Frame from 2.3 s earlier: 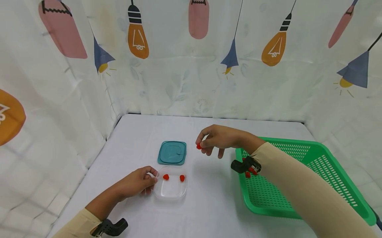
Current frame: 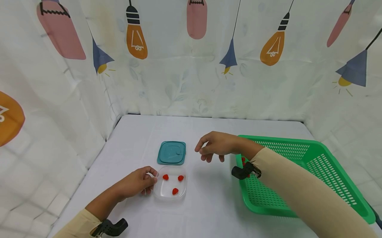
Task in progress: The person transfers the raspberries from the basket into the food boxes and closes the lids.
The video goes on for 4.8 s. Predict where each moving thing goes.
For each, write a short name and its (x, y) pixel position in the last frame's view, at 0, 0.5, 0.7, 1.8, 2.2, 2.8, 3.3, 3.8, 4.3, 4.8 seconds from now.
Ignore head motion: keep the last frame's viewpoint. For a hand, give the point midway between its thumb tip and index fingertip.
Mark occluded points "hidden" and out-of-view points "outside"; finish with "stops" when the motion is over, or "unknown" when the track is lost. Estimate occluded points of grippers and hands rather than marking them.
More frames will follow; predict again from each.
red raspberry: hidden hidden hidden hidden hidden (259, 161) (260, 162) (259, 157) (256, 149) (248, 145)
right hand: (194, 154) (211, 149) (216, 148) (252, 155) (255, 160) (255, 163) (256, 165) (255, 158) (252, 149) (244, 145)

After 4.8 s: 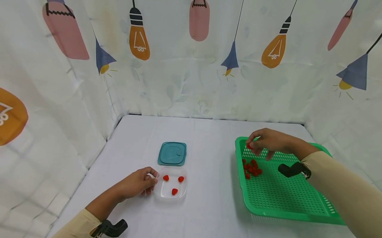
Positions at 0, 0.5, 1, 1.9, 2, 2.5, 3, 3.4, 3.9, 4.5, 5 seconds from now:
red raspberry: (249, 146) (241, 142) (227, 144) (206, 151) (203, 152) (193, 156) (183, 163) (162, 191) stops
right hand: (245, 146) (237, 143) (223, 145) (200, 151) (198, 153) (187, 158) (177, 165) (172, 168) (186, 161) (211, 150) (224, 150)

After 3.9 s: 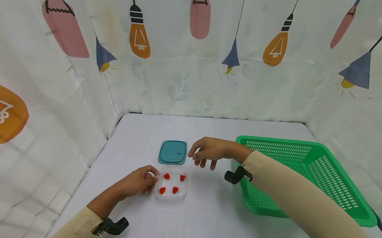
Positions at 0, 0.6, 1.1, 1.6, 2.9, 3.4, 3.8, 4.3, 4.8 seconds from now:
red raspberry: hidden hidden hidden hidden (259, 170) (260, 170) (262, 170) (262, 167) (260, 161)
right hand: (186, 160) (211, 149) (224, 149) (237, 149) (256, 167) (257, 169) (259, 170) (258, 168) (255, 159)

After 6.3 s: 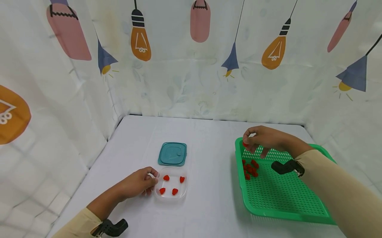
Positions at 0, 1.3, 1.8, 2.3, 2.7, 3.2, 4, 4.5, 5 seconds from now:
red raspberry: (245, 145) (218, 142) (209, 147) (197, 153) (189, 160) (181, 169) (163, 187) stops
right hand: (240, 142) (213, 142) (202, 146) (190, 153) (182, 160) (174, 168) (188, 162) (206, 155) (224, 152)

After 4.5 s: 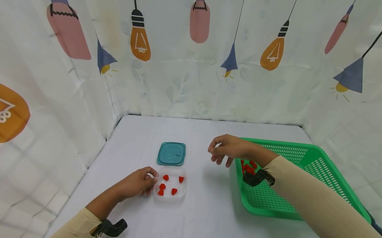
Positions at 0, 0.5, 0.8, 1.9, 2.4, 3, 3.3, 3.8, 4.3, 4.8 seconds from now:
red raspberry: hidden hidden hidden (254, 166) (254, 166) (256, 168) (257, 170) (258, 166) (255, 159) (249, 152)
right hand: (205, 154) (223, 152) (231, 152) (251, 161) (252, 165) (253, 168) (254, 170) (253, 165) (249, 158) (243, 150)

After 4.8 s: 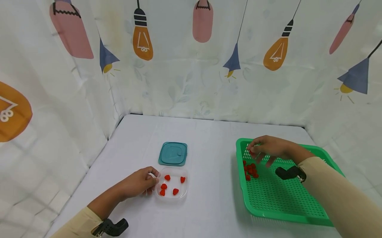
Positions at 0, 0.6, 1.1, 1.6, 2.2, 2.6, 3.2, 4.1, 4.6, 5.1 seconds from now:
red raspberry: (252, 153) (242, 146) (230, 144) (213, 146) (199, 153) (188, 162) (173, 193) stops
right hand: (245, 151) (236, 145) (222, 143) (205, 144) (190, 151) (181, 161) (173, 170) (200, 158) (219, 153) (236, 152)

